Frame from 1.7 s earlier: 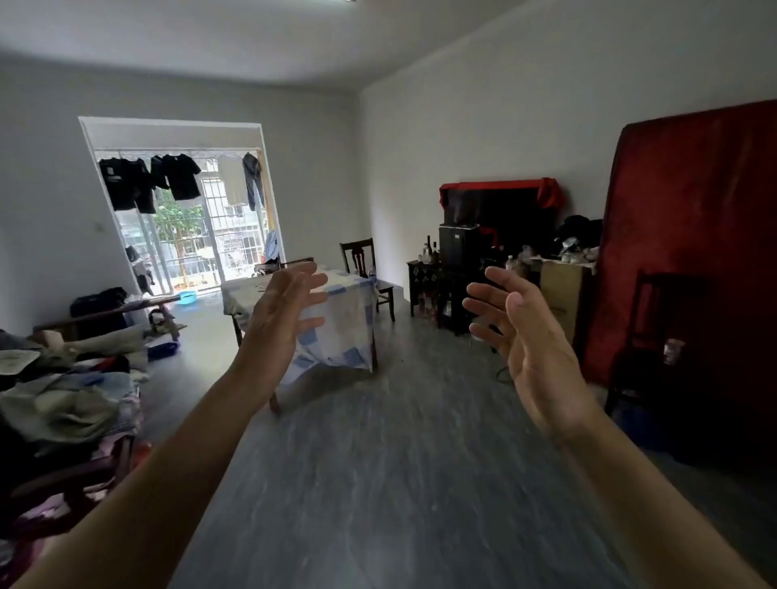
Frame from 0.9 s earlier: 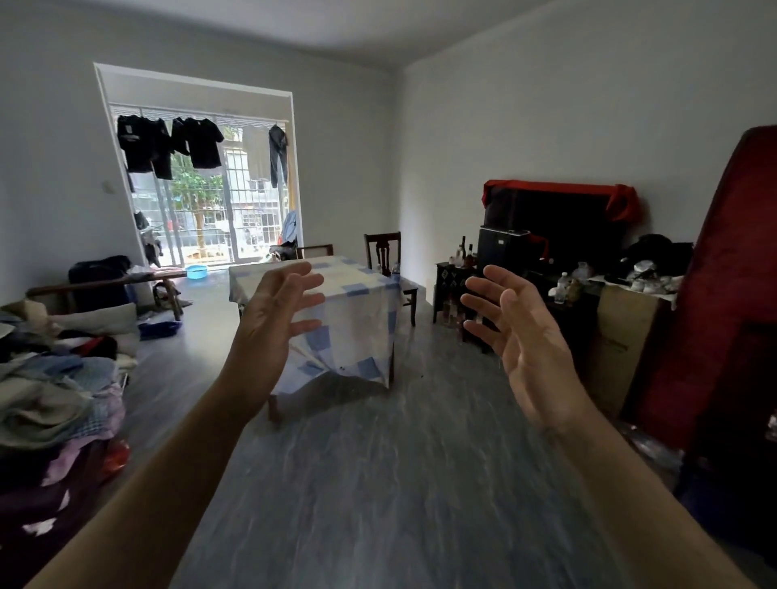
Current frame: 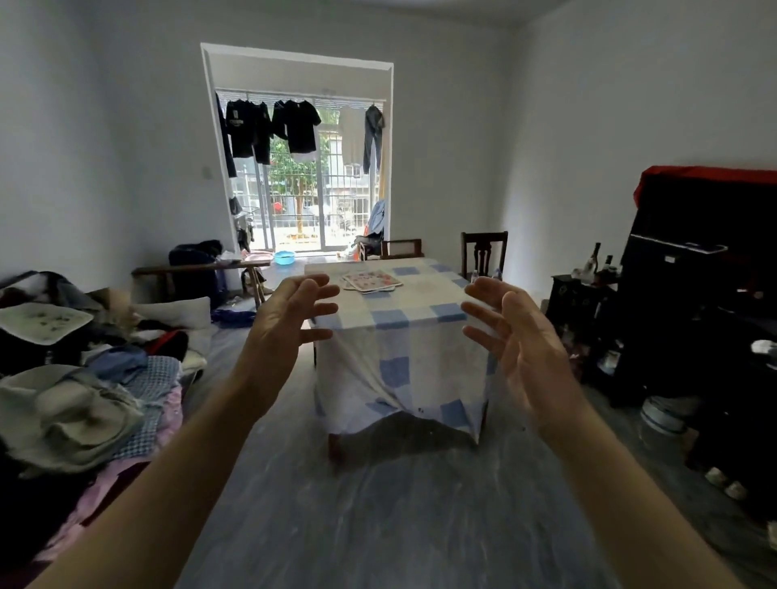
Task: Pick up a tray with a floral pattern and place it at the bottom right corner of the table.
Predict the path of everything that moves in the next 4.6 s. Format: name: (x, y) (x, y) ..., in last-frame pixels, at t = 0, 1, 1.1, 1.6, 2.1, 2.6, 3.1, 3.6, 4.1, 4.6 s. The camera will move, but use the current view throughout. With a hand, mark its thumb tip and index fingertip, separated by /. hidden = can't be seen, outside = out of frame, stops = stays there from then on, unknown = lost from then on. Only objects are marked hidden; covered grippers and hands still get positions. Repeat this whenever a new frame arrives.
left hand: (311, 283)/(331, 277) (316, 207)/(322, 211) (315, 205)/(321, 210) (318, 208)/(324, 210) (351, 220)/(354, 223) (366, 228)/(367, 233) (359, 242)/(360, 246) (352, 267)/(353, 272) (354, 278)/(348, 281) (355, 282)/(350, 282)
right hand: (502, 293)/(472, 283) (382, 218)/(377, 217) (379, 215)/(375, 215) (363, 207)/(362, 209) (389, 216)/(386, 218) (402, 225)/(398, 227) (396, 237)/(393, 240) (394, 260)/(392, 262) (393, 275)/(394, 276) (396, 275)/(395, 275)

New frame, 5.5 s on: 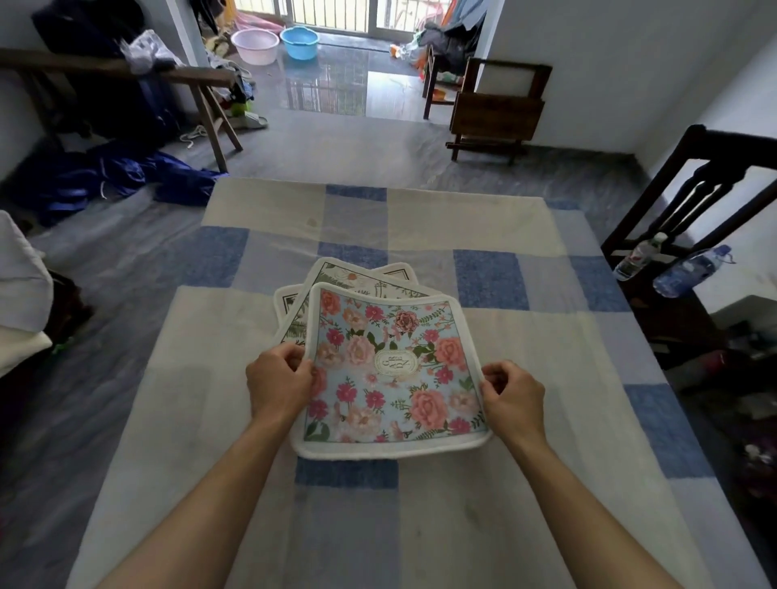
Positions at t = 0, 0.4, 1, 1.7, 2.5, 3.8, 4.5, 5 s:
light blue square tray with pink roses: (391, 369) (410, 405) (514, 501) outside outside (452, 588) (452, 587) (459, 576)
left hand: (313, 355)/(312, 355) (314, 396)/(312, 388) (415, 535)/(412, 527) outside (400, 577)/(377, 561) (441, 497)/(432, 475) (421, 466)/(424, 474) (400, 479)/(400, 484)
right hand: (480, 377)/(482, 374) (521, 420)/(523, 416) (648, 509)/(649, 501) outside (590, 587)/(600, 569) outside outside outside

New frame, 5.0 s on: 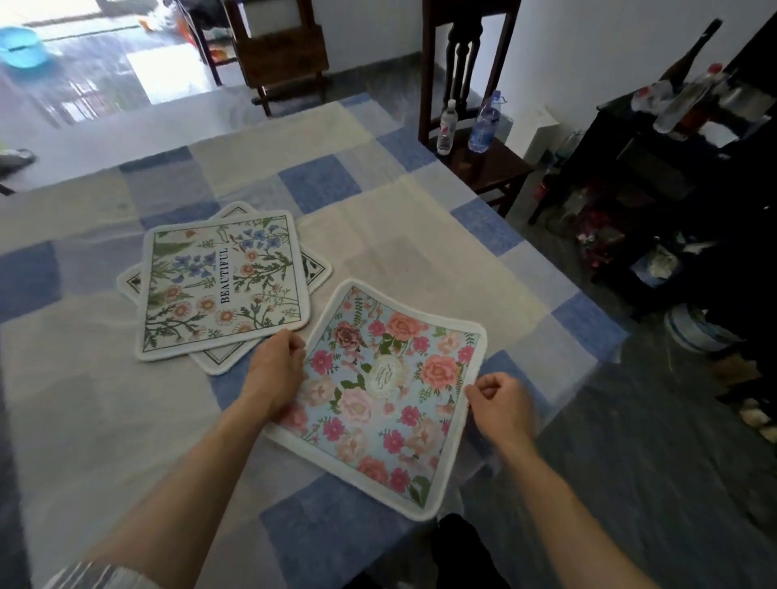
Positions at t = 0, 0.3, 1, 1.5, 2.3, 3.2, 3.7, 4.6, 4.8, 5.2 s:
light blue square tray with pink roses: (378, 387) (380, 379) (357, 410) (369, 413) (367, 415) (368, 404) (370, 405) stops
left hand: (298, 348)/(299, 351) (276, 379)/(279, 380) (265, 473)/(271, 477) (288, 475)/(290, 478) (288, 462)/(282, 459) (292, 456)/(289, 451) (297, 462)/(290, 458) (305, 461)/(299, 453) (309, 455)/(298, 451) (276, 418)/(243, 410)
right hand: (468, 383)/(471, 390) (463, 348)/(473, 355) (420, 338)/(427, 340) (427, 342)/(430, 344) (447, 381)/(451, 387) (451, 370)/(452, 375) (450, 365)/(452, 372) (434, 371)/(438, 363) (431, 369)/(437, 357) (413, 336)/(418, 318)

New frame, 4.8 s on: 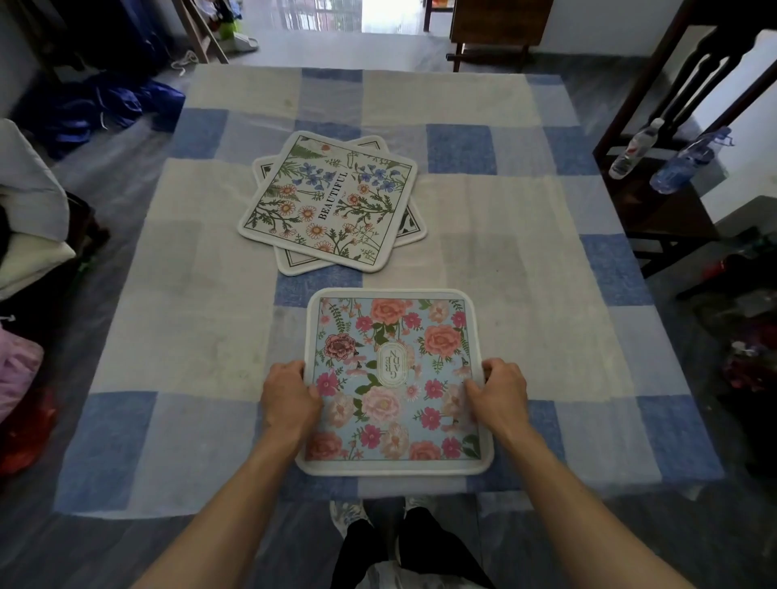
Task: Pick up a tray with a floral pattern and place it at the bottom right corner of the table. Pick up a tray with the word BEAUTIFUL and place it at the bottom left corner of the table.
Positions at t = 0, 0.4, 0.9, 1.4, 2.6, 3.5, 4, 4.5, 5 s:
left hand: (318, 380)/(312, 372) (304, 332)/(285, 311) (278, 329)/(244, 297) (97, 354)/(92, 338) outside (49, 38)/(55, 36) (215, 46)/(218, 45) (272, 48)/(274, 43) (325, 98)/(328, 99)
right hand: (467, 375)/(479, 368) (462, 332)/(479, 318) (476, 317)/(480, 291) (371, 334)/(368, 308) (53, 226)/(63, 209) (119, 103)/(139, 95) (232, 124)/(242, 121) (233, 129)/(244, 128) (293, 184)/(307, 199)

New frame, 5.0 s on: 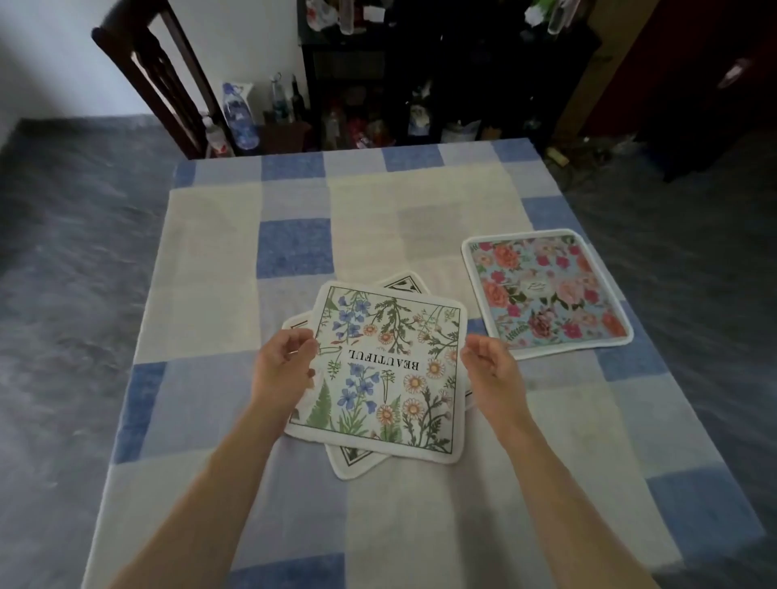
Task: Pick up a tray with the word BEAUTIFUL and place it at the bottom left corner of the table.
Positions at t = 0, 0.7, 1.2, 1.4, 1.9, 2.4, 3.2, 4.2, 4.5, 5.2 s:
white wildflower tray printed BEAUTIFUL: (384, 364) (384, 364) (383, 363) (382, 363) (372, 363) (312, 399) (89, 471) outside (59, 220) (126, 104)
left hand: (313, 343)/(317, 338) (313, 352)/(306, 344) (304, 352)/(306, 340) (304, 346)/(305, 342) (294, 346)/(295, 344) (210, 371)/(207, 370) outside outside outside (106, 46)/(103, 43)
right hand: (463, 346)/(465, 338) (449, 360)/(454, 351) (461, 368)/(463, 357) (464, 374)/(463, 373) (455, 366)/(457, 370) (423, 410)/(422, 414) (258, 480)/(234, 499) (57, 334)/(40, 334) (141, 257)/(122, 253) (145, 141)/(146, 144)

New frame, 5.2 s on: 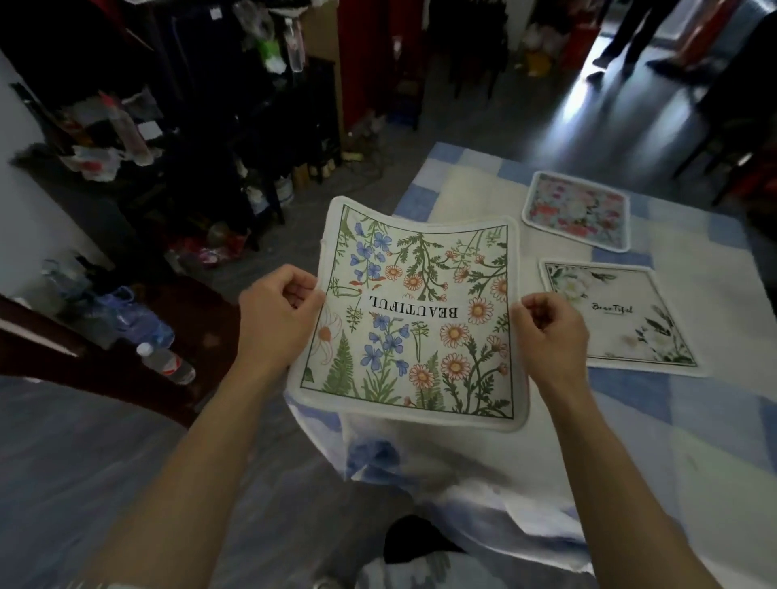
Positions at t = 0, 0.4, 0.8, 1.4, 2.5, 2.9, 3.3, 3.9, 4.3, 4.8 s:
white wildflower tray printed BEAUTIFUL: (412, 315) (402, 264) (427, 245) (414, 211) (444, 225) (442, 236) (440, 243) (438, 242) (441, 239) (439, 251)
left hand: (320, 289)/(318, 288) (334, 230)/(332, 226) (382, 201)/(381, 199) (391, 175)/(389, 174) (462, 197)/(462, 195) (459, 206)/(458, 203) (452, 214)/(453, 210) (465, 219)/(477, 221) (492, 231)/(503, 238) (480, 250)/(493, 261)
right hand: (518, 305)/(517, 307) (491, 277)/(489, 278) (501, 277)/(499, 278) (467, 241)/(465, 240) (441, 263)/(440, 257) (438, 278)/(437, 274) (433, 285)/(432, 279) (443, 281)/(445, 283) (423, 264)/(424, 272) (392, 252)/(381, 261)

